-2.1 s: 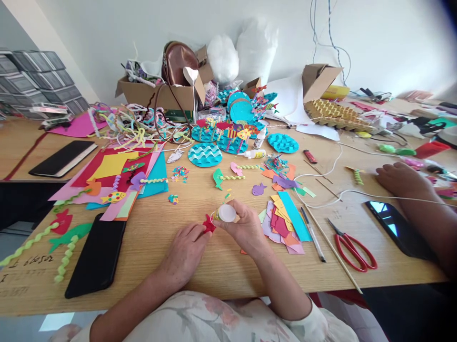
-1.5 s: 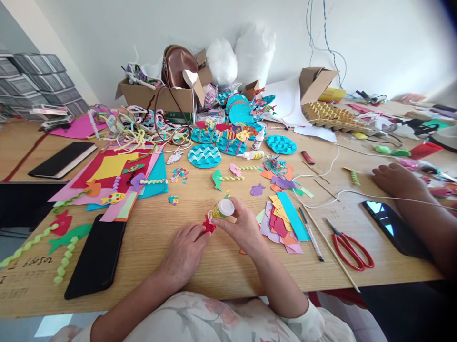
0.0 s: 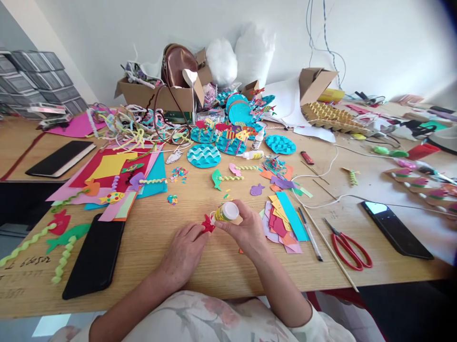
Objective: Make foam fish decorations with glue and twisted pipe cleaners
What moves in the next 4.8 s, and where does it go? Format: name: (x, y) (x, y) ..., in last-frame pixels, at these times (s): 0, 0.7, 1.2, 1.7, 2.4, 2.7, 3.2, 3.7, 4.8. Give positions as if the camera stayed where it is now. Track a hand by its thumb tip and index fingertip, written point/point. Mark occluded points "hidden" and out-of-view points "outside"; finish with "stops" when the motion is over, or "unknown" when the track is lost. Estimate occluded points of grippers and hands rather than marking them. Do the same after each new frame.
glue bottle with yellow label: (226, 213) (219, 214) (213, 220) (226, 207) (220, 209) (220, 211) (216, 214) (216, 214) (220, 215)
right hand: (216, 219)/(223, 215) (208, 215)/(220, 219) (208, 219)/(215, 224) (217, 213)/(220, 211) (210, 219)/(216, 215) (210, 218)/(217, 219) stops

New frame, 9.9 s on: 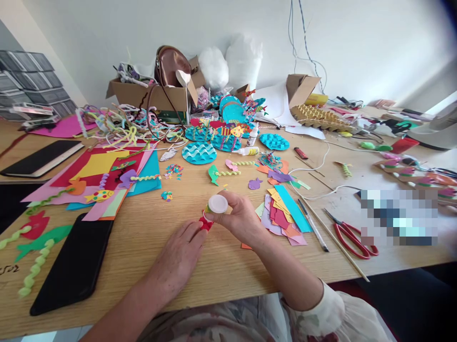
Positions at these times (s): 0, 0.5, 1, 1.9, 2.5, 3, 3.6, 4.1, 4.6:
glue bottle with yellow label: (216, 205) (217, 206) (218, 206) (218, 203) (219, 204) (215, 209) (216, 204) (240, 196) (250, 194)
right hand: (205, 214)/(215, 213) (205, 213)/(214, 213) (208, 214)/(217, 214) (206, 213)/(215, 213) (206, 214)/(215, 214) (205, 214)/(213, 213) (206, 212)/(215, 212) (237, 197)/(240, 192) (256, 188)/(257, 187)

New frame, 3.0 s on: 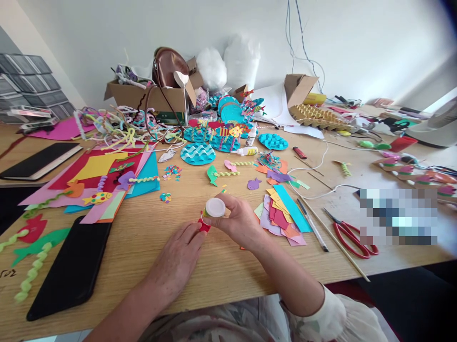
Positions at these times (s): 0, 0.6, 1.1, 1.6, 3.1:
glue bottle with yellow label: (214, 210) (215, 205) (238, 197) (248, 195) (225, 205)
left hand: (198, 242)/(209, 236) (197, 242)/(208, 235) (197, 244)/(208, 236) (192, 243)/(209, 232) (229, 212)/(232, 203)
right hand: (203, 216)/(211, 215) (205, 213)/(213, 213) (235, 198)/(238, 193) (254, 189)/(256, 188) (232, 217)/(232, 206)

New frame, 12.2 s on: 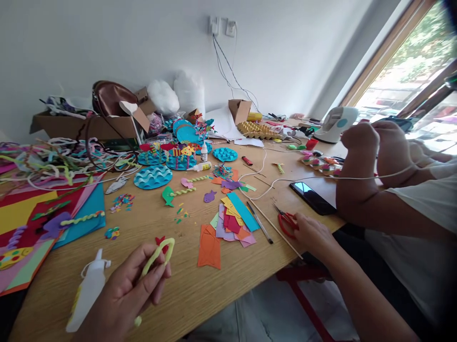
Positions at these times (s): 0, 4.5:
red-handled scissors: (287, 221) (268, 209)
pale yellow pipe cleaner: (156, 259) (69, 148)
left hand: (166, 264)/(166, 267) (90, 158)/(90, 157)
right hand: (298, 228)/(293, 223) (216, 222)/(213, 213)

